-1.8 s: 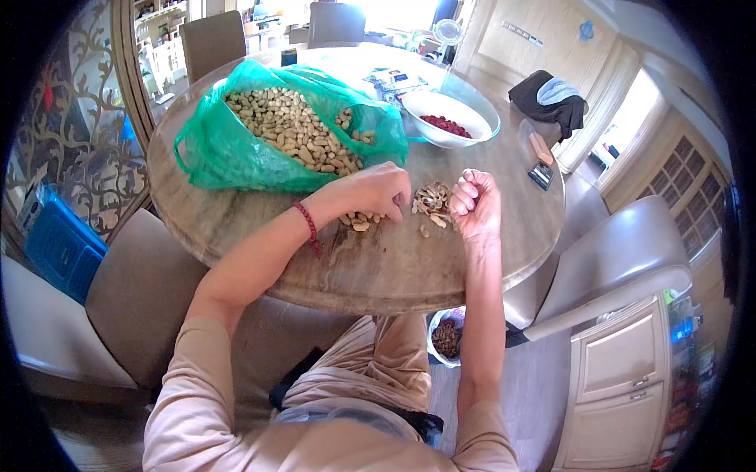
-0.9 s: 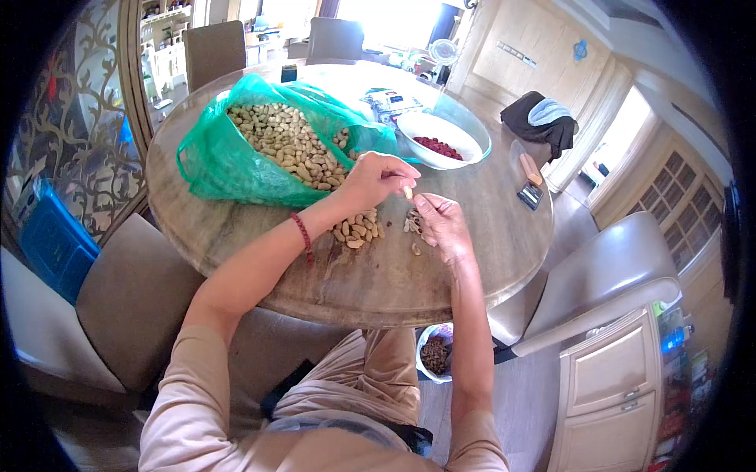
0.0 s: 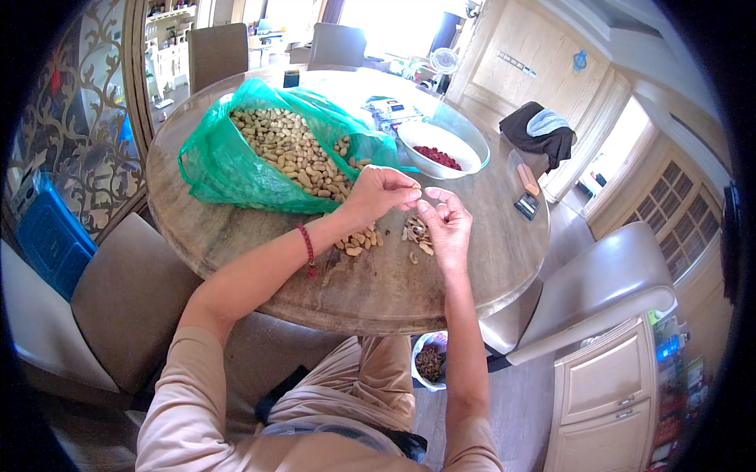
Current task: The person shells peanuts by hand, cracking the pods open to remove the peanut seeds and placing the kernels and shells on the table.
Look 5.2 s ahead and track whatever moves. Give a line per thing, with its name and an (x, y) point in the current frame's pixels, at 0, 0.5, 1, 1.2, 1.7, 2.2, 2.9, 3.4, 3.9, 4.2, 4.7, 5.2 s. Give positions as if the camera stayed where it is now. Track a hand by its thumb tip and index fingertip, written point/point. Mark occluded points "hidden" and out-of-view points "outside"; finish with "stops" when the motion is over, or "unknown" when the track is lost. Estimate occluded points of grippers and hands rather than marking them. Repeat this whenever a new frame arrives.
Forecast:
peanut pod: (416, 186) (424, 201) (427, 198) (423, 203) (421, 202) (433, 203) (427, 220) (415, 208) hidden hidden hidden hidden
left hand: (416, 193)/(417, 189) (416, 205)/(423, 199) (419, 203)/(425, 196) (420, 209)/(427, 201) (416, 209)/(422, 202) (416, 199)/(422, 195) (425, 216)/(433, 210) (417, 212)/(430, 185) (376, 206)/(382, 207) (375, 215)/(382, 214) (387, 214)/(395, 210) (380, 223)/(387, 220)
right hand: (419, 205)/(426, 190) (412, 208)/(417, 191) (430, 198)/(426, 195) (430, 201)/(424, 204) (425, 202)/(418, 205) (440, 200)/(432, 205) (440, 196)/(421, 219) (419, 204)/(416, 210) (427, 218)/(432, 220) (429, 214)/(436, 216) (432, 207)/(434, 212) (429, 206)/(431, 213)

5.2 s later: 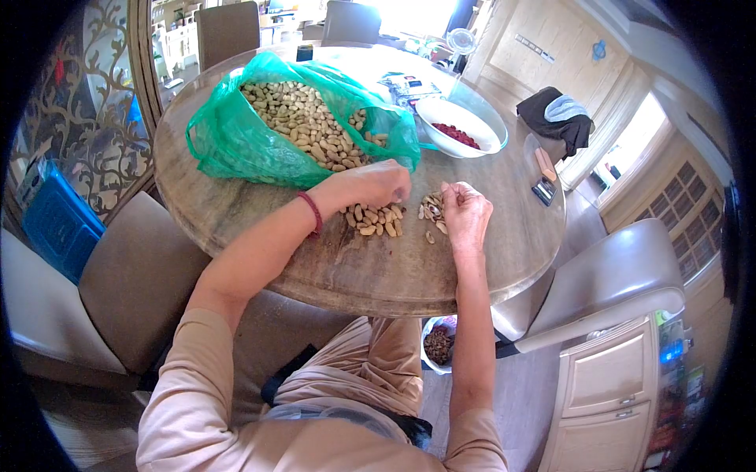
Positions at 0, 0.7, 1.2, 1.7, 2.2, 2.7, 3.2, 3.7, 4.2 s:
left hand: (396, 200)/(403, 197) (430, 179)/(433, 172) (433, 184)/(432, 177) (438, 200)/(439, 187) (432, 186)/(439, 178) (433, 178)/(437, 168) (431, 184)/(438, 176) (409, 197)/(411, 194) (404, 215)/(403, 213)
right hand: (448, 184)/(450, 191) (439, 183)/(441, 177) (444, 182)/(444, 176) (439, 187)/(441, 195) (440, 183)/(437, 190) (452, 179)/(445, 181) (449, 179)/(445, 174) (453, 188)/(454, 185) (458, 187)/(453, 190)

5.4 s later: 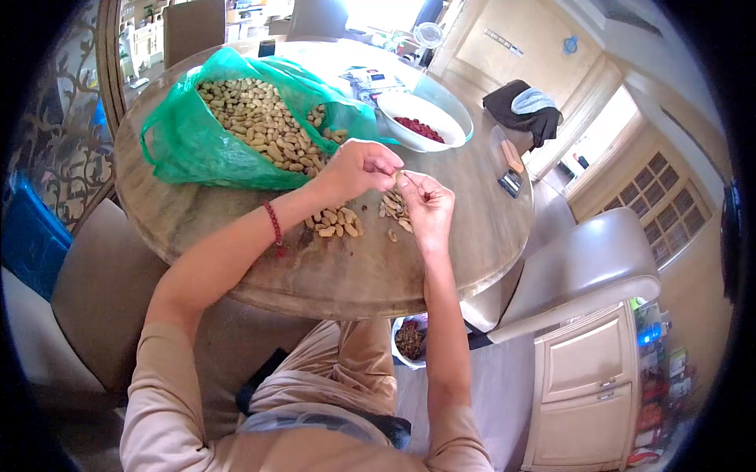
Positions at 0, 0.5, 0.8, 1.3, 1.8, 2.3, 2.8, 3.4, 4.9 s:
left hand: (392, 182)/(400, 168) (395, 197)/(409, 179) (390, 189)/(402, 174) (393, 183)/(397, 179) (396, 174)/(400, 168) (401, 177)/(407, 168) (404, 190)/(409, 181) (398, 188)/(402, 178) (388, 173)/(394, 164)
right hand: (401, 178)/(402, 174) (399, 182)/(404, 193) (399, 178)/(397, 181) (399, 178)/(393, 178) (413, 174)/(401, 181) (413, 180)/(406, 181) (409, 183)/(402, 183) (405, 185)/(398, 183) (406, 179)/(396, 170)

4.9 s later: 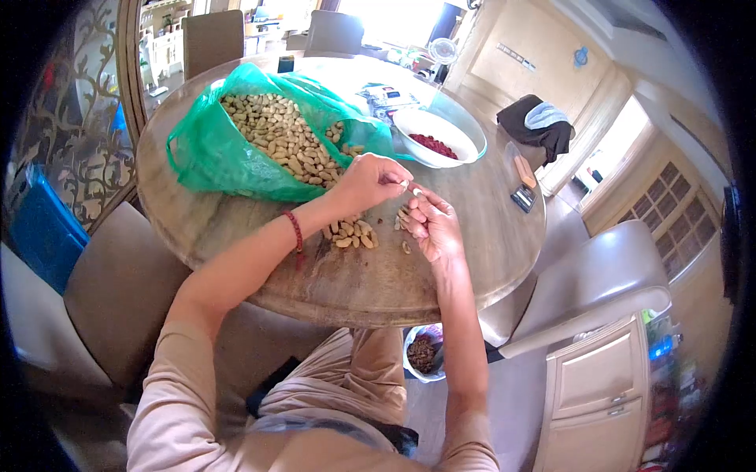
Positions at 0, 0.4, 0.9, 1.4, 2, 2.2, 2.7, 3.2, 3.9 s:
peanut pod: (406, 184) (405, 205) hidden hidden hidden hidden hidden hidden hidden
handful of red peanut kernels: (425, 222) (432, 219) (466, 145) hidden hidden hidden hidden hidden hidden
left hand: (402, 188)/(408, 179) (395, 196)/(404, 193) (388, 177)/(399, 164) (376, 165)/(385, 155) (362, 152)/(366, 141) (362, 153)/(368, 143) (366, 156)/(370, 146) (382, 174)/(385, 167) (392, 190)/(395, 183)
right hand: (419, 193)/(410, 185) (429, 192)/(417, 195) (473, 127)/(462, 125) (455, 119)/(448, 118) (358, 197)/(343, 186) (349, 196)/(339, 189) (368, 204)/(359, 199) (388, 224)/(387, 219) (398, 220)/(401, 222)

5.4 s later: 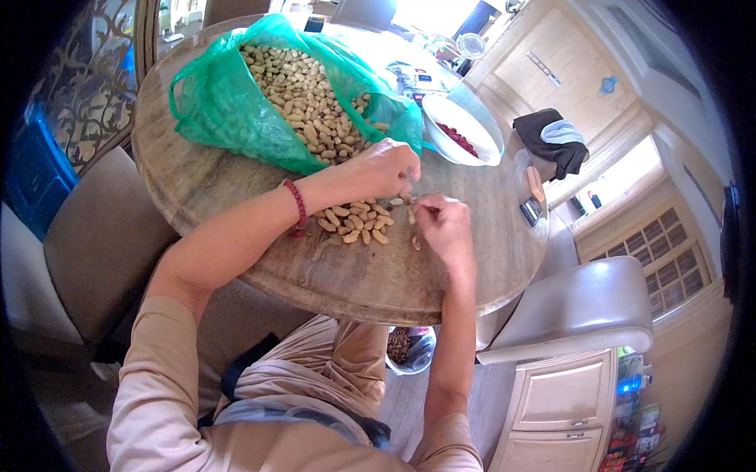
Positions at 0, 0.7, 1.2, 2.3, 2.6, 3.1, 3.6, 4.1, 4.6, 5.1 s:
peanut pod: hidden (437, 183) (443, 183) (435, 193) (433, 189) (438, 185) (431, 182) (431, 194) (432, 189) (405, 193)
left hand: (409, 186)/(411, 177) (436, 194)/(434, 187) (440, 187)/(444, 195) (430, 204)/(439, 195) (435, 197)/(436, 189) (437, 192)/(440, 185) (431, 184)/(433, 179) (428, 189)/(436, 186) (426, 184)/(436, 184) (397, 185)/(402, 185)
right hand: (421, 209)/(420, 206) (445, 183)/(441, 179) (446, 188)/(448, 178) (436, 195)/(435, 204) (440, 188)/(429, 192) (446, 186)/(435, 189) (443, 189)/(433, 190) (436, 192)/(427, 189) (427, 200)/(428, 188) (484, 137)/(481, 127)

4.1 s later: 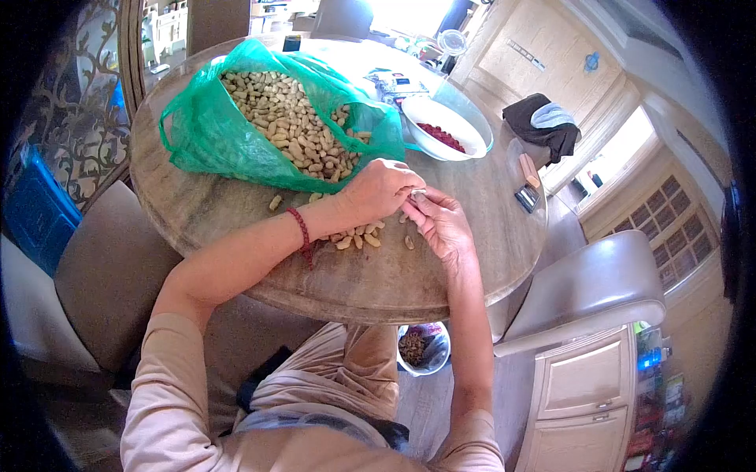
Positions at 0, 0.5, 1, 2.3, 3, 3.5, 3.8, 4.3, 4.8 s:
peanut pod: (416, 194) (416, 189) (392, 196) hidden hidden hidden hidden hidden hidden
handful of empty peanut shells: (414, 219) (414, 219) (414, 219) (395, 206) (417, 213) (512, 229) (508, 321) (437, 347) (414, 347)
left hand: (412, 189)/(419, 185) (409, 184)/(418, 183) (383, 189)/(389, 188) (384, 173)/(395, 162) (388, 182)/(399, 173) (389, 184)/(401, 174) (394, 178)/(410, 167) (408, 187)/(419, 179) (407, 188)/(416, 178)
right hand: (420, 191)/(411, 188) (413, 199)/(414, 187) (465, 131)/(461, 121) (385, 219)/(397, 187) (414, 209)/(418, 209) (530, 211)/(525, 209) (521, 306)/(518, 309) (457, 339)/(450, 339) (462, 346)/(455, 345)

